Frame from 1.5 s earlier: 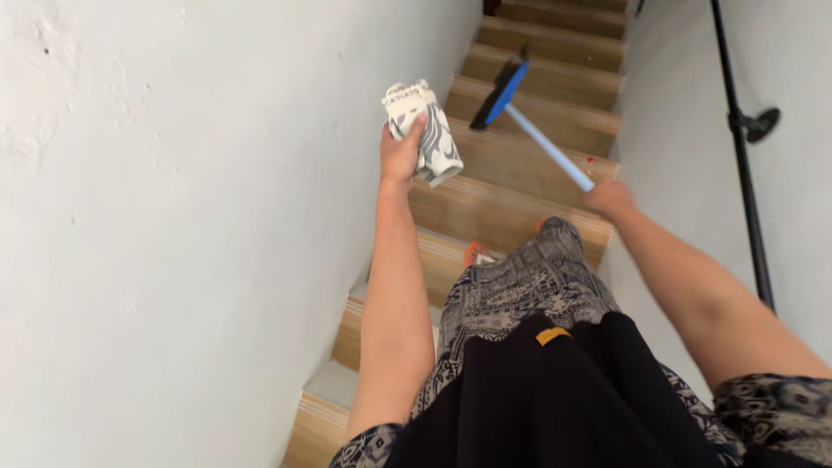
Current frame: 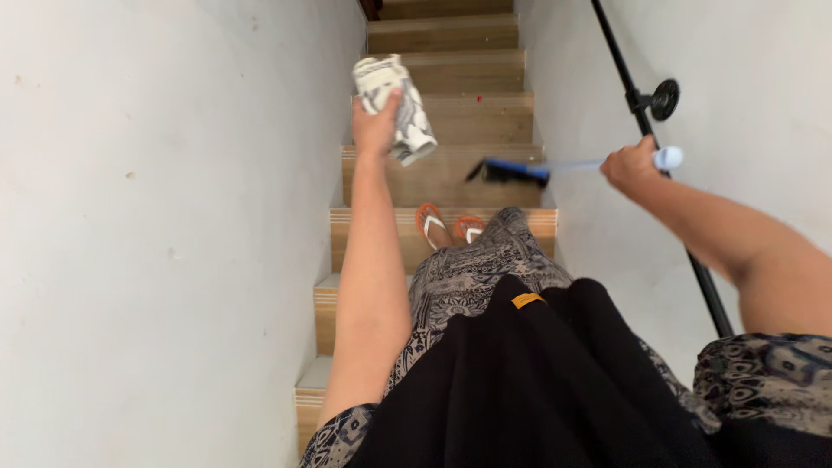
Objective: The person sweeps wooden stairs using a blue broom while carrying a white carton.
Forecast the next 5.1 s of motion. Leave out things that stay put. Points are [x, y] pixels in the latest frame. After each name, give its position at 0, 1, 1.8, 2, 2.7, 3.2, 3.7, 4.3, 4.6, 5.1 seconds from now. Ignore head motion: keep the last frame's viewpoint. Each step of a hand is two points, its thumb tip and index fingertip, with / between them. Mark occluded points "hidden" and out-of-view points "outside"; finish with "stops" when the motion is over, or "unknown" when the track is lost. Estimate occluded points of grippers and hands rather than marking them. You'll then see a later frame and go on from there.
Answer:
blue broom: [556, 168] [548, 158] [397, 181] [398, 192] [515, 125] [403, 201] [525, 162] [518, 156] [508, 168] [529, 145]
white carton with grey pattern: [397, 109] [422, 103] [317, 146] [318, 150] [339, 143] [326, 158] [357, 152] [373, 132] [368, 134] [376, 129]
left hand: [401, 93]/[382, 93] [422, 83]/[402, 82] [309, 130]/[299, 128] [311, 134]/[303, 134] [335, 125]/[325, 125] [323, 149]/[307, 146] [350, 142]/[331, 141] [377, 118]/[363, 111] [365, 118]/[352, 114] [373, 113]/[358, 110]
right hand: [629, 184]/[619, 182] [642, 165]/[625, 159] [471, 241]/[478, 235] [465, 249]/[476, 237] [592, 191]/[590, 182] [454, 222]/[457, 219] [598, 165]/[595, 167] [574, 160]/[569, 161] [578, 156]/[574, 163] [613, 192]/[595, 175]

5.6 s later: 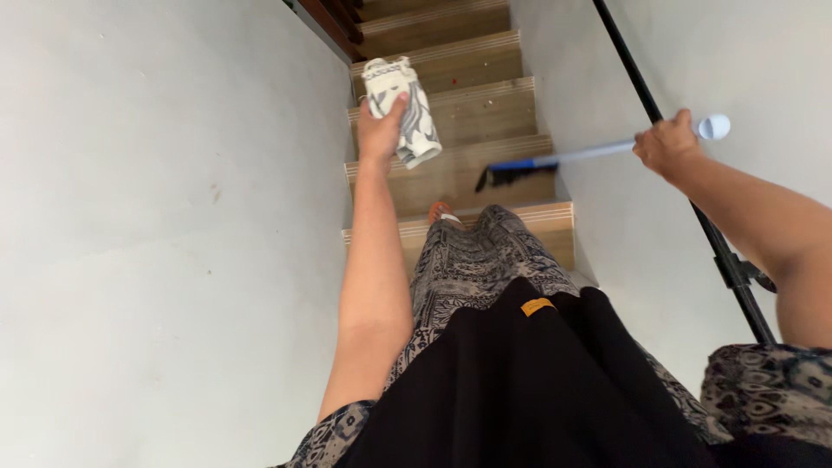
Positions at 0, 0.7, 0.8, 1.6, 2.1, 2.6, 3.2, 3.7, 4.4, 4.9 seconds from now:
blue broom: [575, 156] [412, 163] [394, 192] [528, 134] [548, 117] [558, 179] [428, 164] [533, 179] [427, 137] [505, 143]
white carton with grey pattern: [403, 112] [325, 127] [322, 140] [380, 123] [372, 125] [388, 112] [332, 114] [339, 96] [323, 104] [335, 111]
left hand: [407, 98]/[389, 95] [319, 115]/[298, 117] [315, 124]/[300, 125] [375, 106]/[362, 106] [367, 105]/[353, 102] [387, 96]/[371, 96] [330, 103]/[300, 102] [338, 82]/[320, 79] [319, 90]/[289, 93] [333, 101]/[312, 103]
right hand: [661, 151]/[653, 150] [463, 197]/[475, 197] [448, 208]/[455, 201] [641, 119]/[629, 122] [622, 139]/[619, 131] [644, 150]/[633, 155] [502, 209]/[512, 205] [635, 183]/[634, 184] [476, 176]/[494, 171] [584, 145]/[583, 145]

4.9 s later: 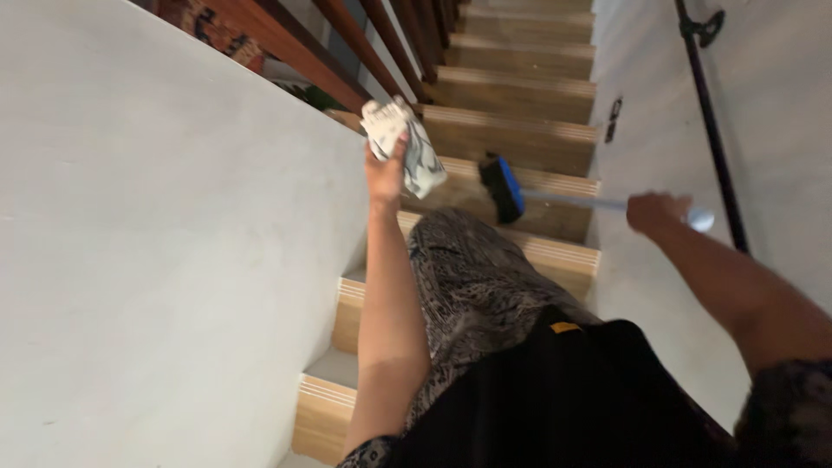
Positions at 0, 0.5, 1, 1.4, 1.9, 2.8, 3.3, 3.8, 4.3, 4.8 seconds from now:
blue broom: [556, 199] [589, 236] [611, 210] [628, 162] [622, 236] [627, 167] [460, 216] [624, 210] [479, 183] [480, 175]
white carton with grey pattern: [404, 146] [436, 149] [464, 138] [486, 134] [490, 138] [459, 143] [400, 162] [395, 148] [383, 114] [341, 163]
left hand: [406, 137]/[383, 135] [436, 136]/[419, 132] [463, 127]/[444, 122] [495, 123]/[471, 117] [498, 125]/[467, 114] [464, 132]/[450, 122] [402, 152]/[391, 146] [397, 135]/[382, 128] [392, 109]/[363, 98] [357, 162]/[322, 175]
right hand: [640, 217]/[638, 216] [665, 230]/[662, 233] [715, 232]/[707, 229] [692, 212]/[684, 204] [715, 237]/[712, 241] [678, 226]/[672, 213] [512, 261]/[517, 254] [693, 259]/[699, 253] [534, 184]/[535, 185] [542, 169]/[546, 166]

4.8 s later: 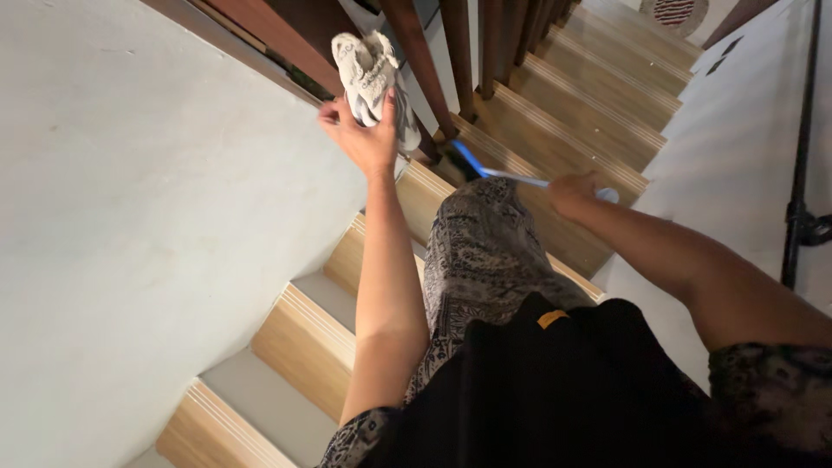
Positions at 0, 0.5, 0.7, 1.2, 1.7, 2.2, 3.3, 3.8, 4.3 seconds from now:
blue broom: [502, 175] [515, 151] [490, 134] [555, 144] [543, 152] [519, 177] [601, 177] [467, 161] [535, 191]
white carton with grey pattern: [373, 86] [346, 37] [353, 22] [433, 26] outside outside [464, 41] [449, 47] [473, 61]
left hand: [388, 91]/[350, 90] [368, 51]/[338, 56] [371, 40]/[340, 45] [435, 53]/[403, 43] outside outside [467, 47]/[448, 26] [454, 48]/[433, 23] [476, 66]/[464, 44]
right hand: [564, 195]/[568, 194] [581, 163]/[585, 167] [529, 162]/[530, 165] [583, 167]/[588, 167] [611, 184]/[612, 188] [560, 189]/[561, 194] [651, 224]/[659, 237] [515, 186]/[521, 193] [601, 220]/[605, 219]

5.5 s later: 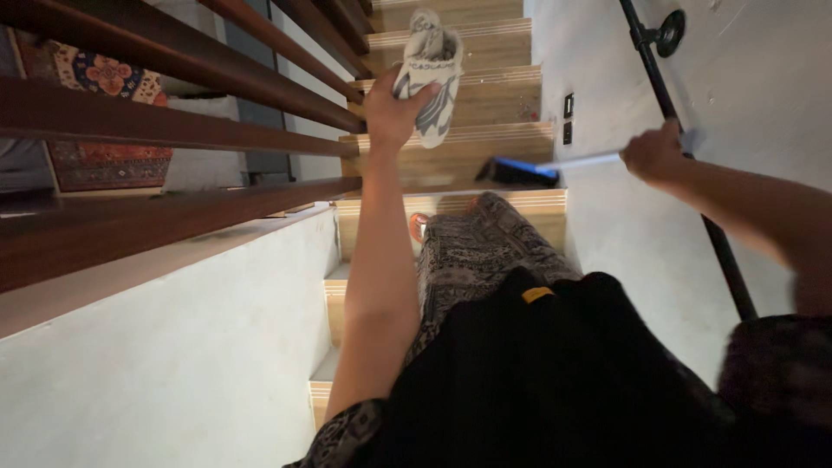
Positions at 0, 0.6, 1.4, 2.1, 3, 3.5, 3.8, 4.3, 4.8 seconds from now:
blue broom: [569, 164] [570, 165] [428, 152] [421, 124] [332, 169] [423, 134] [373, 129] [392, 138] [387, 104]
white carton with grey pattern: [430, 78] [371, 55] [325, 65] [149, 42] [71, 122] [93, 127] [95, 131] [99, 100] [158, 19]
left hand: [435, 87]/[413, 66] [381, 59]/[365, 38] [329, 73]/[299, 59] [95, 29]/[43, 75] [17, 115]/outside [78, 125]/[38, 133] [85, 129]/[49, 130] [127, 116]/[51, 125] [128, 9]/[106, 20]
right hand: [645, 160]/[638, 161] [646, 117]/[645, 124] [521, 140]/[521, 138] [478, 100]/[483, 100] [365, 159]/[371, 160] [427, 109]/[429, 103] [410, 93]/[413, 92] [406, 110]/[408, 105] [444, 76]/[448, 71]

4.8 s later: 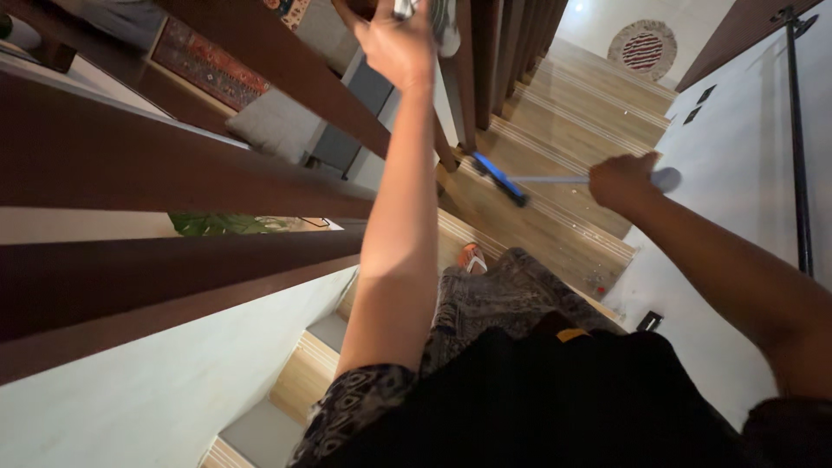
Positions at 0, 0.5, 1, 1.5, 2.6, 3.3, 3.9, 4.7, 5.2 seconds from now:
blue broom: [536, 179] [497, 170] [585, 196] [472, 179] [582, 207] [669, 293] [689, 269] [688, 232] [699, 258]
white carton with grey pattern: [435, 20] [443, 16] [463, 18] [461, 14] [469, 41] [592, 107] [589, 107] [575, 112] [543, 106]
left hand: [423, 0]/outside outside outside/[395, 11] outside [449, 6]/[422, 7] [596, 122]/[573, 112] [590, 125]/[569, 110] [578, 131]/[558, 115] [548, 123]/[525, 108]
right hand: [606, 191]/[610, 188] [545, 194]/[549, 192] [628, 213]/[631, 207] [499, 214]/[500, 207] [648, 279]/[652, 281] [733, 347]/[725, 344] [730, 338]/[725, 334] [764, 288]/[759, 273] [781, 302]/[779, 296]

